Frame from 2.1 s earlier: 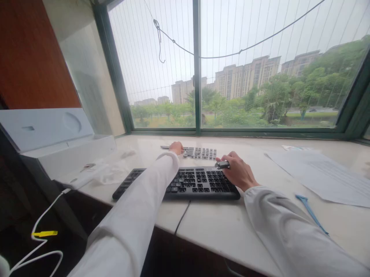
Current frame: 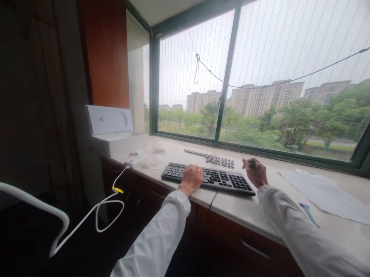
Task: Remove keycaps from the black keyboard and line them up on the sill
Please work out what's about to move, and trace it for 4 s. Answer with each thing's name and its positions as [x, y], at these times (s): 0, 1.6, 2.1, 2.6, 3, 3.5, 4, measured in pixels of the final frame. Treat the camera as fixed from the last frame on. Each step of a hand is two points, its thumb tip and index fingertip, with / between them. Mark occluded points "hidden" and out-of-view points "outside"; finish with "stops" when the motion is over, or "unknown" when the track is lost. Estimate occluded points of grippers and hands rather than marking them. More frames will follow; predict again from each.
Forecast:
black-handled prying tool: [252, 164] [216, 158] [213, 156] [211, 157] [209, 158] [215, 157] [214, 154]
black keycap: hidden hidden hidden hidden [201, 172] [202, 172] [197, 166]
left hand: [202, 172]/[203, 173] [201, 172]/[204, 173] [202, 172]/[203, 173] [203, 173]/[203, 172] [204, 173]/[202, 172] [204, 173]/[203, 172] [199, 166]/[198, 167]
right hand: [243, 160]/[243, 169] [208, 153]/[212, 161] [204, 153]/[210, 162] unknown

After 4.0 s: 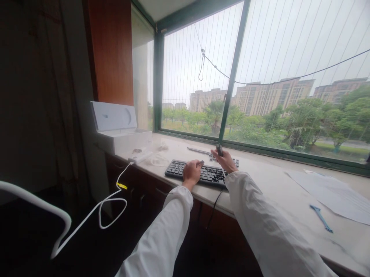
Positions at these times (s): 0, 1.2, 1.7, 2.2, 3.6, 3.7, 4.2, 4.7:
black-handled prying tool: [219, 151] [212, 157] [235, 152] [228, 154] [274, 162] [278, 163] [256, 170] [252, 172]
black keycap: [201, 163] [201, 165] [201, 165] [209, 166] [204, 166] [204, 165] [205, 152] [207, 152]
left hand: [203, 163]/[202, 165] [203, 166]/[203, 163] [203, 166]/[202, 164] [212, 170]/[212, 167] [205, 166]/[205, 164] [205, 166]/[205, 164] [206, 155]/[205, 153] [207, 154]/[207, 153]
right hand: [211, 151]/[215, 158] [206, 159]/[208, 165] [226, 145]/[219, 154] [219, 148]/[211, 157] unknown

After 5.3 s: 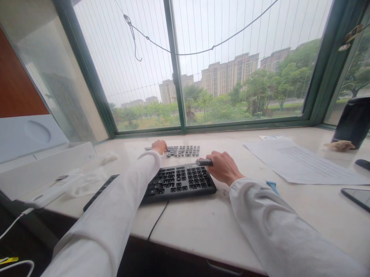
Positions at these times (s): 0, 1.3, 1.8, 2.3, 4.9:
black-handled prying tool: [205, 162] [214, 155] [204, 149] [155, 146] hidden
left hand: [167, 152]/[167, 150] [141, 176]/[145, 178] [144, 182]/[148, 182] [143, 182]/[149, 181] [148, 180]/[148, 178]
right hand: [203, 158]/[209, 168] [207, 155]/[211, 165] [192, 148]/[199, 159] [142, 144]/[151, 154] unknown

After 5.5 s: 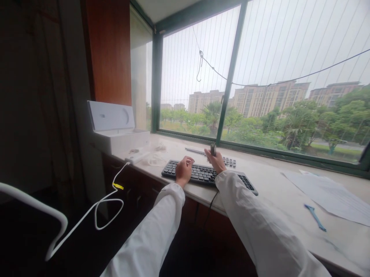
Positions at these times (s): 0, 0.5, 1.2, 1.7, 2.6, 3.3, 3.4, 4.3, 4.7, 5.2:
black-handled prying tool: [213, 150] [200, 160] [202, 158] [207, 155] [255, 171] [251, 171] [250, 171] [247, 171] stops
black keycap: [191, 162] [191, 163] [192, 162] [191, 163] [193, 163] [201, 153] [201, 154] [204, 154] stops
left hand: [193, 162]/[194, 162] [193, 161]/[194, 161] [193, 163]/[194, 160] [194, 162]/[194, 161] [197, 161]/[193, 160] [203, 157]/[202, 154] [203, 157]/[202, 155] [205, 155]/[205, 154] stops
right hand: [204, 150]/[209, 158] [194, 164]/[201, 167] [196, 162]/[197, 161] [202, 157]/[202, 160] [257, 173]/[256, 174] [254, 175]/[252, 177] stops

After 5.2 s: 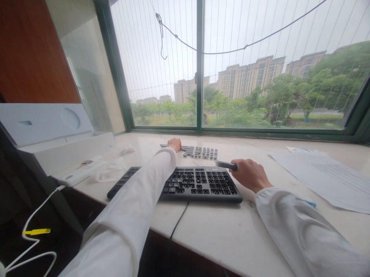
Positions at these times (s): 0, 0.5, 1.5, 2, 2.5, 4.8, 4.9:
black-handled prying tool: [227, 165] [228, 165] [237, 160] [231, 156] hidden [164, 154] [164, 154]
left hand: [180, 151]/[181, 148] [179, 149]/[180, 146] [153, 171]/[155, 174] [157, 178]/[161, 176] [159, 178]/[161, 177] [160, 176]/[163, 175] [162, 175]/[162, 174]
right hand: [234, 167]/[233, 172] [234, 167]/[233, 172] [230, 158]/[234, 164] [218, 153]/[226, 166] unknown

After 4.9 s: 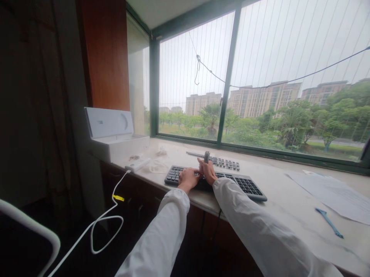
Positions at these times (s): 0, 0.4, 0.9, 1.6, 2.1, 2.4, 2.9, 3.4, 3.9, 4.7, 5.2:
black-handled prying tool: [207, 158] [208, 158] [206, 159] [203, 162] [203, 161] [203, 161] [205, 162] [240, 158] [277, 169] [268, 170] [263, 172]
black keycap: hidden [199, 174] [197, 171] [193, 167] [194, 167] [193, 168] [193, 167] [194, 169] [196, 170] [200, 156] [202, 155]
left hand: [203, 174]/[201, 174] [204, 174]/[201, 173] [200, 172]/[199, 171] [195, 167]/[195, 166] [196, 168]/[195, 166] [196, 167]/[195, 166] [197, 168]/[195, 167] [197, 169]/[195, 168] [199, 170]/[198, 168] [203, 159]/[201, 158] [202, 158]/[202, 157]

